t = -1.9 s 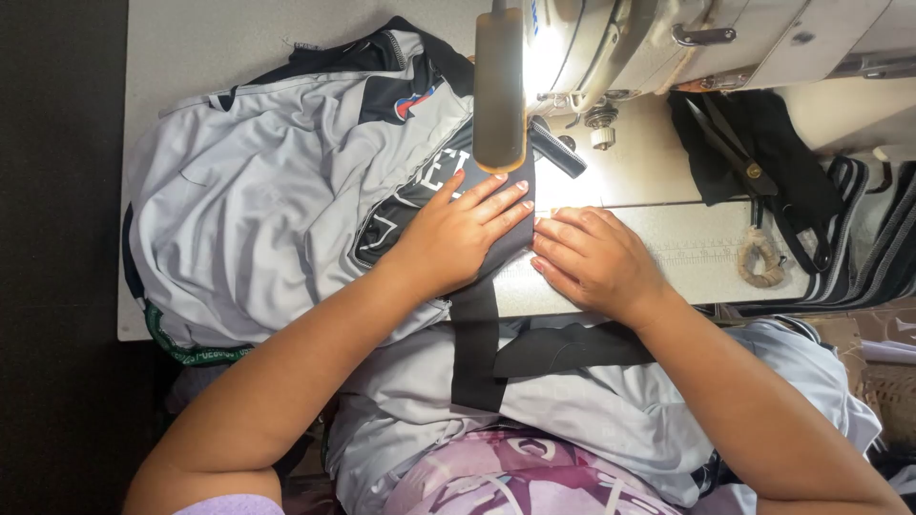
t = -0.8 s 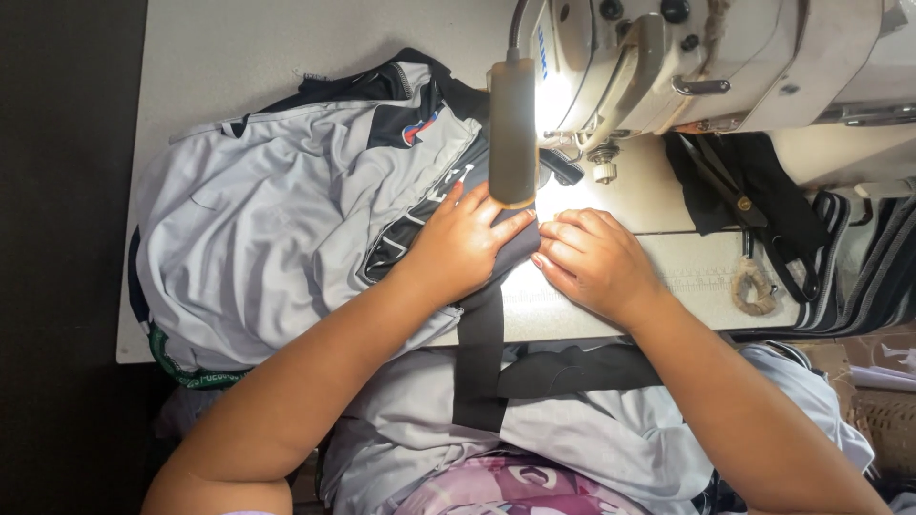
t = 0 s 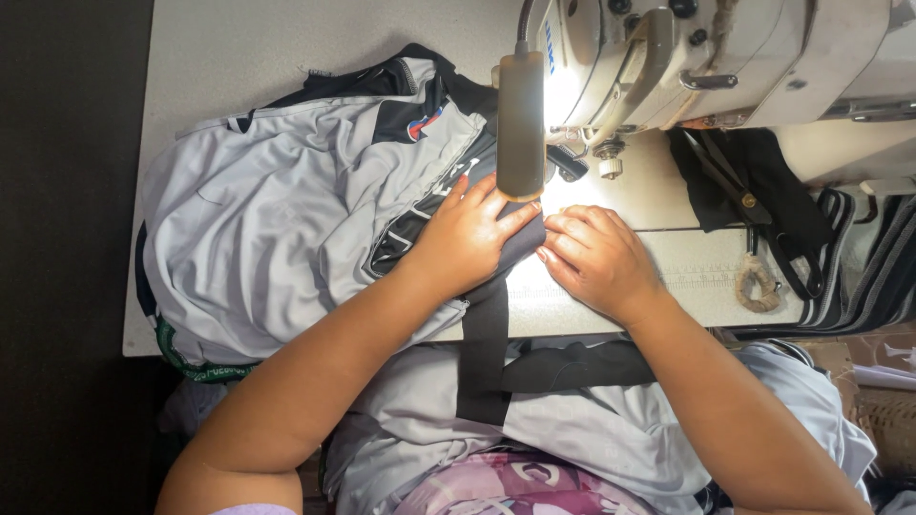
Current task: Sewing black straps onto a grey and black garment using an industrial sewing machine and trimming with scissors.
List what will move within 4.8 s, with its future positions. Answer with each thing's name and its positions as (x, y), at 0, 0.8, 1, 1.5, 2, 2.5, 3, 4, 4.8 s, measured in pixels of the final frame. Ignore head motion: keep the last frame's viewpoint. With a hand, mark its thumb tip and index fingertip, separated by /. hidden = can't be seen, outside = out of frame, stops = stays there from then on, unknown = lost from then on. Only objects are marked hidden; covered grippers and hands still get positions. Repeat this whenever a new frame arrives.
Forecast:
grey and black jersey with heart logo: (308, 217) (309, 243) (325, 247) (326, 247) (332, 239) (335, 233) (323, 235) (312, 224) (308, 208)
long black fabric strap: (487, 322) (681, 250) (689, 288) (484, 344) (527, 323) (536, 322) (527, 312) (520, 303) (498, 313)
left hand: (495, 235)/(535, 204) (504, 399)/(503, 422) (565, 346)/(559, 260) (458, 278)/(483, 241) (513, 316)/(543, 288) (525, 318)/(551, 294) (537, 244)/(538, 199) (528, 240)/(515, 183) (491, 178)/(496, 164)
right hand: (541, 246)/(542, 240) (801, 299)/(806, 261) (809, 400)/(867, 378) (522, 352)/(526, 293) (544, 353)/(549, 307) (581, 326)/(557, 295) (545, 299)/(541, 265) (538, 285)/(538, 253) (510, 340)/(544, 303)

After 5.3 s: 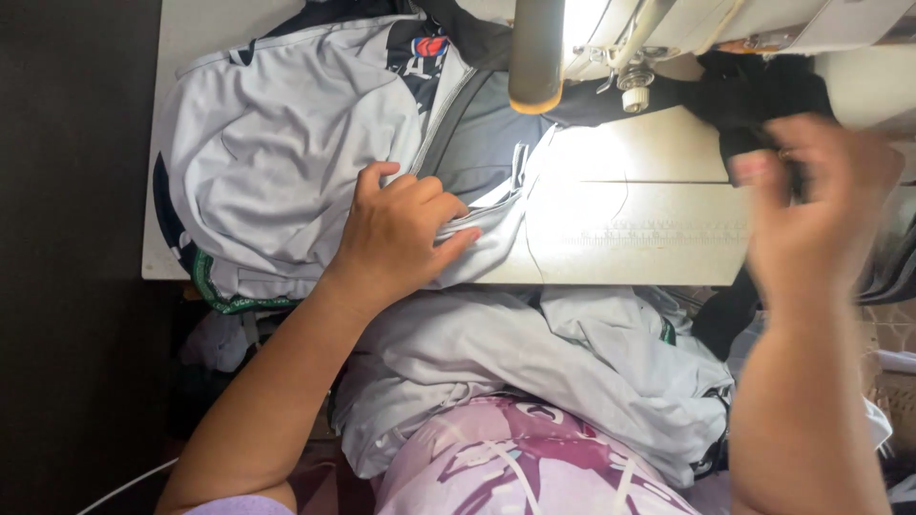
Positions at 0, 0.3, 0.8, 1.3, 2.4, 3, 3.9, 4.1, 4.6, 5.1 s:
grey and black jersey with heart logo: (329, 143) (331, 152) (341, 144) (358, 135) (333, 143) (326, 137) stops
long black fabric strap: (716, 103) (675, 174) stops
large black tailor's scissors: (788, 148) (788, 148) (788, 148) (788, 148) (849, 213) (719, 321) (561, 289) (556, 271) (556, 254) (554, 257)
left hand: (473, 234)/(453, 224) (490, 226)/(477, 218) (554, 251)/(545, 174) (551, 180)/(554, 177) (529, 179)/(485, 212) (519, 154)/(503, 115) (532, 151)/(521, 169) (537, 158)/(527, 173) stops
right hand: (760, 156)/(778, 132) (536, 218)/(562, 186) (650, 206)/(672, 223) (815, 233)/(823, 225) (867, 255)/(854, 249) (780, 420)/(702, 416) (609, 346)/(551, 366) (602, 324)/(546, 348) (603, 305)/(547, 328) (586, 313)/(560, 339)

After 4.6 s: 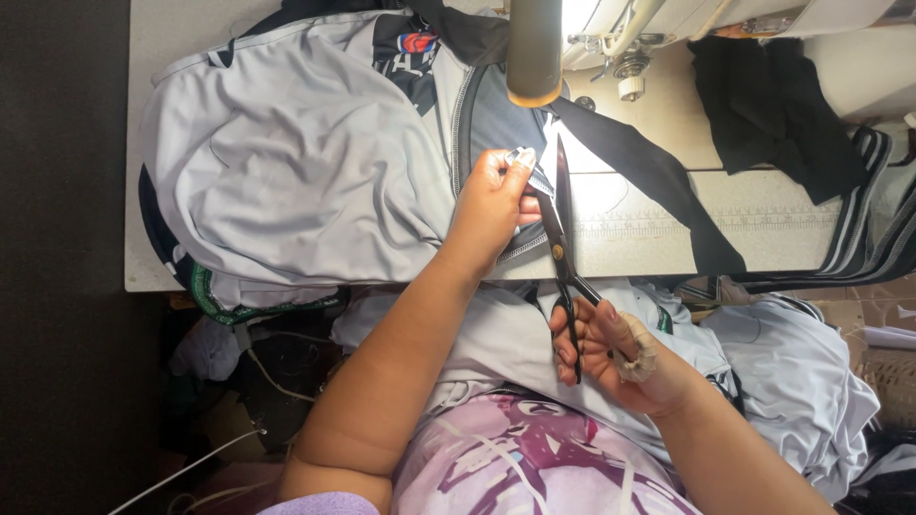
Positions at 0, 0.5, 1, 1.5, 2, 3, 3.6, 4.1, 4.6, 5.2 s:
grey and black jersey with heart logo: (322, 143) (320, 143) (325, 145) (333, 159) (328, 163) (343, 161) (348, 157) (345, 162) (350, 158) (341, 157)
long black fabric strap: (651, 172) (651, 172) (651, 172) (651, 172) (651, 172) (651, 172) (630, 205) (574, 224) (533, 231) (559, 234)
large black tailor's scissors: (558, 253) (558, 257) (587, 264) (783, 118) stops
left hand: (529, 153)/(526, 166) (533, 159)/(529, 172) (527, 180)/(518, 185) (469, 321)/(456, 278) (455, 229)/(454, 218) (558, 281)/(568, 212) (553, 198)/(558, 133) (534, 182)/(543, 188) (532, 192)/(531, 164) (525, 248)/(564, 209)
right hand: (606, 302)/(550, 327) (590, 311)/(563, 338) (612, 333)/(594, 349) (768, 200)/(823, 158) (540, 195)/(539, 198) (565, 241)/(562, 225) (660, 233)/(653, 205) (579, 280)/(577, 255) (580, 210)/(564, 206) (572, 237)/(567, 228)

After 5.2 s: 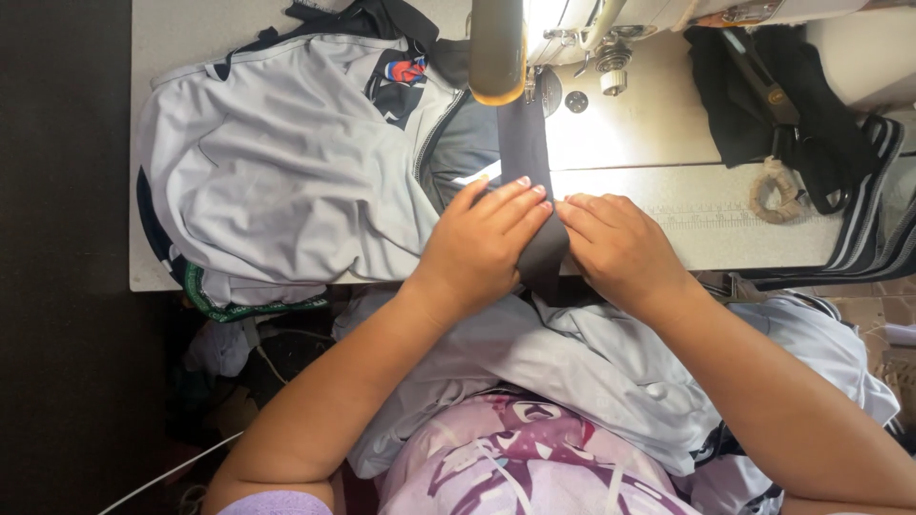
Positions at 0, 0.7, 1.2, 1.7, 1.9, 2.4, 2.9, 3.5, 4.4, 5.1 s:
grey and black jersey with heart logo: (315, 154) (316, 155) (308, 153) (306, 154) (305, 156) (300, 150) (287, 135) (280, 119) (276, 111) (266, 107)
long black fabric strap: (541, 229) (536, 240) (531, 239) (517, 234) (517, 233) (517, 230) (526, 214) (537, 203) (529, 180) (523, 167)
left hand: (510, 243)/(548, 204) (503, 251)/(544, 219) (502, 257)/(526, 226) (481, 254)/(523, 212) (483, 256)/(523, 214) (491, 240)/(523, 197) (496, 193)/(522, 150) (491, 155)/(528, 99) (502, 138)/(519, 112) (498, 118)/(515, 98)
right hand: (558, 231)/(553, 222) (556, 229)/(549, 220) (563, 237)/(544, 215) (543, 238)/(532, 219) (543, 237)/(534, 219) (545, 215)/(534, 199) (550, 165)/(535, 155) (552, 128)/(534, 117) (520, 263)/(519, 223) (511, 245)/(513, 204)

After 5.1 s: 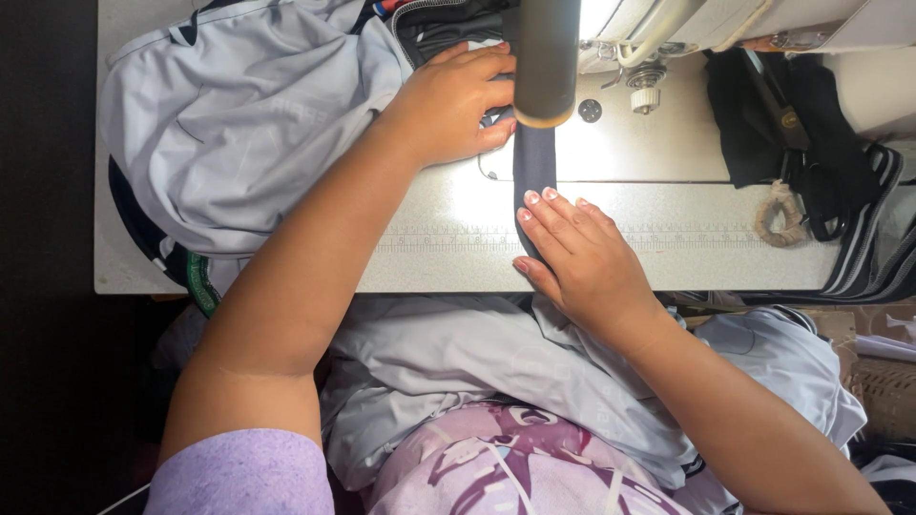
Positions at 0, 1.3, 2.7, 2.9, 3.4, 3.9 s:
grey and black jersey with heart logo: (258, 100) (250, 92) (289, 96) (193, 119) (211, 147) (267, 195)
long black fabric strap: (535, 179) (534, 161) (571, 214) stops
left hand: (508, 123)/(527, 102) (508, 96)/(522, 79) outside (51, 155)/outside (353, 190)/(284, 142) (361, 319)/(360, 331)
right hand: (518, 260)/(522, 217) (514, 235)/(520, 191) (657, 188)/(678, 147) (662, 183)/(677, 151) (661, 186)/(671, 158) (661, 187)/(666, 161)

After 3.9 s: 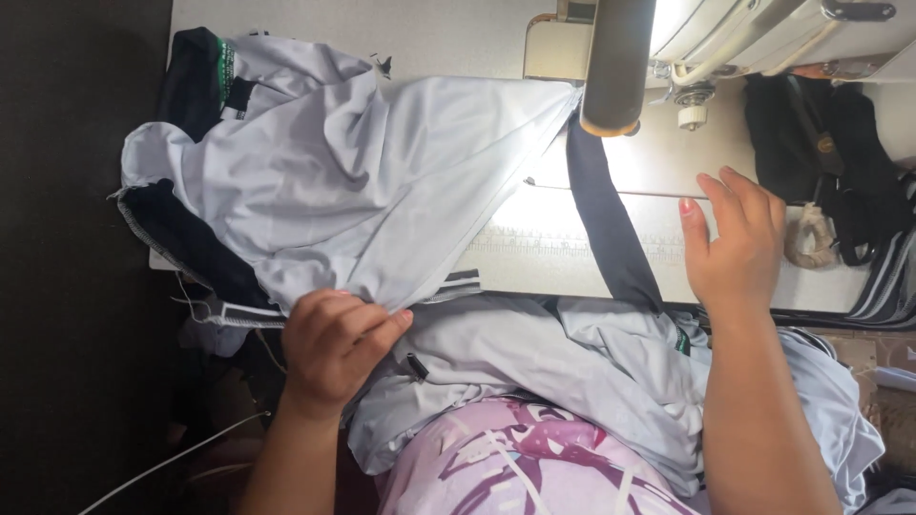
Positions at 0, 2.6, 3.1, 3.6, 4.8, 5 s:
grey and black jersey with heart logo: (351, 186) (354, 59) stops
long black fabric strap: (608, 222) (608, 222) (608, 222) (608, 222) (608, 222) (590, 193)
grey jersey with green and striped trim: hidden (833, 417) (761, 464) (744, 466) (365, 214) (357, 214)
left hand: (405, 309)/(405, 321) (635, 428)/(670, 348) outside/(803, 487) (573, 499)/(612, 453) (308, 244)/(301, 233) (287, 259)/(269, 249)

